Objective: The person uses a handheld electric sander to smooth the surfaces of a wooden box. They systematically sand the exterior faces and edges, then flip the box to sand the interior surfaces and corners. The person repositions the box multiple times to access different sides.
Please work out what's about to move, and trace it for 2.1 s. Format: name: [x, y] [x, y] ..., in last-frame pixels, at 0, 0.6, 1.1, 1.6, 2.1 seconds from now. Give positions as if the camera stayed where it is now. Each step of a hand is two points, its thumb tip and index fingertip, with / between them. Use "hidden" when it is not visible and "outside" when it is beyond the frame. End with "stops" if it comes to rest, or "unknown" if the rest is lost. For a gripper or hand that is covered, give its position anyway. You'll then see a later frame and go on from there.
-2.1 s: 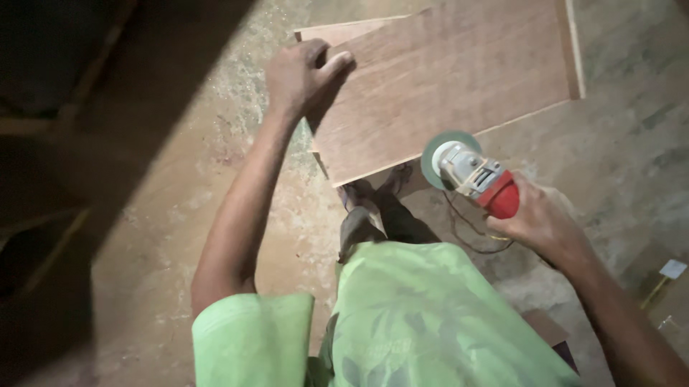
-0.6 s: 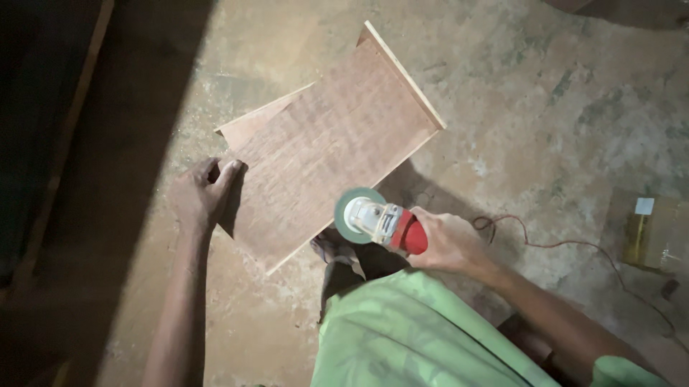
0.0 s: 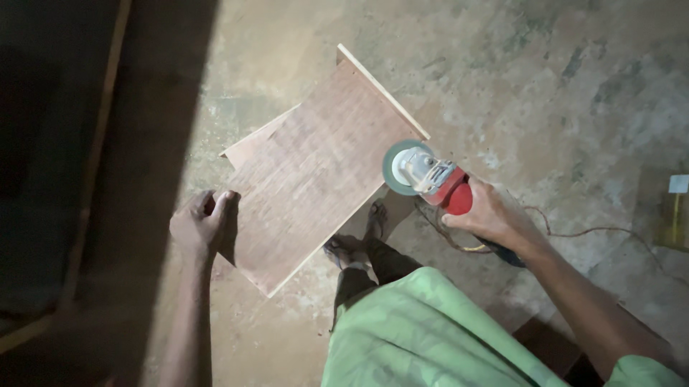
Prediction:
red handheld electric sander: [436, 183] [417, 201] [528, 182] [580, 203] [575, 210]
plywood drawer box: [318, 174] [313, 175] [312, 178] [337, 191] [356, 159]
left hand: [229, 195]/[217, 200] [227, 196]/[215, 198] [346, 69]/[311, 80] [376, 91]/[345, 95] [323, 241]/[312, 225]
right hand: [444, 218]/[456, 181] [429, 233]/[436, 194] [510, 212]/[530, 185] [553, 224]/[568, 208] [545, 234]/[564, 219]

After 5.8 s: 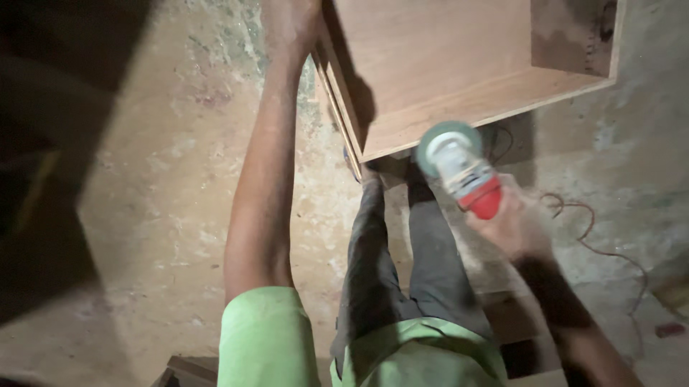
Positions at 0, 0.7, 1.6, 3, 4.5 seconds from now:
red handheld electric sander: [469, 180] [543, 157] [544, 172] [457, 169] [418, 180]
plywood drawer box: [458, 54] outside [448, 43] [455, 57] [153, 233]
left hand: outside [297, 2]/outside outside outside [271, 203]/[272, 186]
right hand: [469, 213]/[494, 180] [537, 190]/[565, 168] [527, 207]/[567, 182] [444, 188]/[473, 168] [422, 208]/[439, 193]

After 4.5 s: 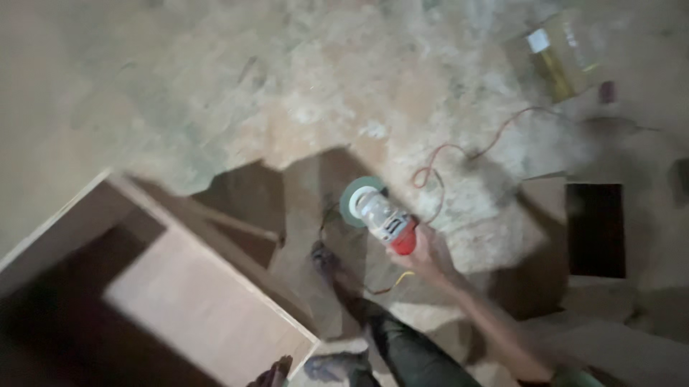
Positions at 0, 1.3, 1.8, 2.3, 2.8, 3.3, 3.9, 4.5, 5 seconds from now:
red handheld electric sander: [385, 220] [308, 220] [358, 187] [459, 136] [584, 76] [533, 124] [516, 89] [381, 224] [404, 263]
plywood drawer box: [151, 296] [323, 88] [340, 74] [322, 73] [293, 70] [318, 65] [323, 63] [333, 114] [315, 108]
left hand: [257, 260]/[258, 243] [252, 118]/[234, 103] [243, 124]/[215, 103] [235, 140]/[247, 160] [225, 143]/[229, 147] [273, 177]/[282, 183] [273, 175]/[290, 187] [284, 156]/[294, 167] [289, 131]/[285, 140]
right hand: [393, 248]/[410, 231] [323, 245]/[328, 215] [368, 223]/[385, 189] [469, 177]/[492, 144] [572, 127]/[608, 90] [506, 145]/[522, 128] [486, 117]/[492, 110] [365, 253]/[370, 238] [389, 289]/[397, 268]

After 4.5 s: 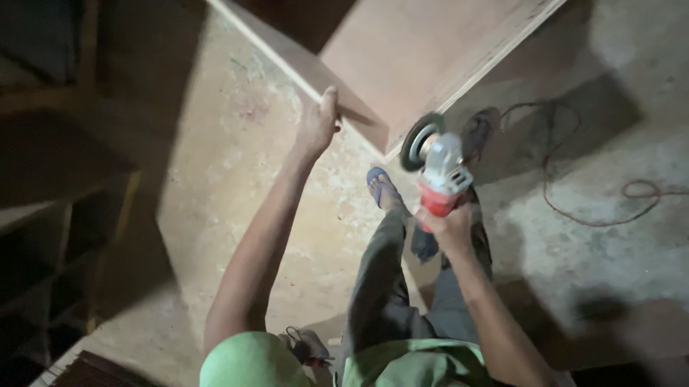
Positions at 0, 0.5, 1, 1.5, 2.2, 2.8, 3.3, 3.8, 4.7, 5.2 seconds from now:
red handheld electric sander: [439, 177] [457, 223] [661, 222] [572, 179] [401, 202] [465, 153] [544, 90] [559, 72] [542, 86] [486, 129]
plywood drawer box: [393, 43] [385, 26] outside [402, 40] [417, 43] [405, 41] [332, 2] [327, 1] outside [327, 11]
left hand: [330, 91]/[338, 107] [352, 53]/[339, 68] [498, 72]/[497, 66] [291, 101]/[300, 92] [296, 66]/[280, 65] [285, 78]/[273, 70] [274, 93]/[286, 100] [269, 98]/[265, 92] [261, 100]/[244, 87] [258, 94]/[258, 86]
right hand: [417, 208]/[423, 192] [437, 249]/[448, 227] [601, 234]/[626, 217] [545, 216]/[581, 189] [423, 230]/[424, 194] [472, 189]/[498, 155] [553, 139]/[584, 100] [558, 126]/[593, 88] [515, 129]/[533, 102] [460, 161]/[469, 142]

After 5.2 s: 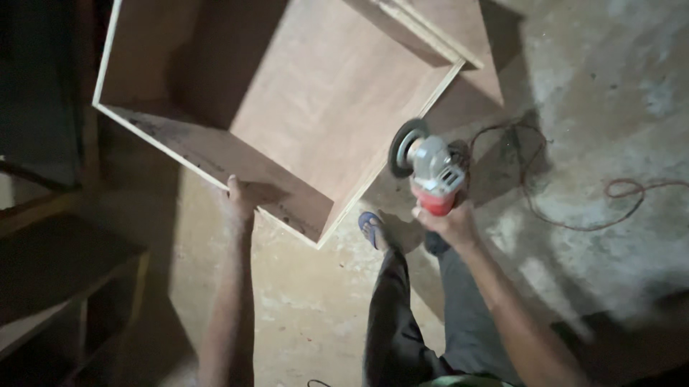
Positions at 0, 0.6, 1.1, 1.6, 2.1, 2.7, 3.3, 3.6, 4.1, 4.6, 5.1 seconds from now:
red handheld electric sander: [433, 177] [346, 281] [469, 247] [668, 248] outside outside outside outside [647, 167] [386, 227] [319, 238]
plywood drawer box: [280, 97] [306, 133] [280, 112] [281, 93] [235, 88] [286, 73] [363, 141] [374, 84] [369, 71] [368, 81] [370, 84]
left hand: [232, 179]/[232, 170] [238, 165]/[219, 157] [285, 76]/[263, 59] [332, 56]/[305, 52] [42, 76]/[86, 71] [377, 167]/[373, 169] [372, 181]/[377, 166] [390, 163]/[387, 151] [314, 219]/[309, 211] [268, 147]/[237, 123] [273, 144]/[239, 118]
right hand: [416, 210]/[422, 191] [357, 311]/[363, 281] [460, 282]/[466, 259] [626, 274]/[651, 246] [672, 244]/outside [686, 229]/outside outside outside [612, 206]/[628, 178] [399, 265]/[409, 223] [337, 269]/[342, 236]

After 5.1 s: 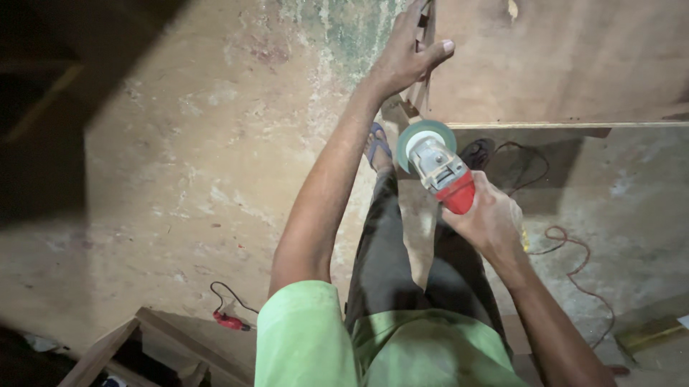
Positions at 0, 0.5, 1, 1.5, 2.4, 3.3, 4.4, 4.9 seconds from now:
red handheld electric sander: [438, 169] [475, 172] [465, 165] [537, 164] [537, 165] outside outside [590, 169]
plywood drawer box: [560, 52] [566, 52] [571, 58] [577, 54] [579, 24] outside outside outside
left hand: [449, 47]/outside [448, 48]/outside [442, 50]/outside [436, 50]/outside [471, 70]/[460, 30] stops
right hand: [444, 207]/[467, 179] [464, 211]/[495, 187] [462, 204]/[490, 179] [526, 204]/[559, 183] [540, 202]/[567, 182] [674, 202]/outside outside [599, 205]/[622, 186]

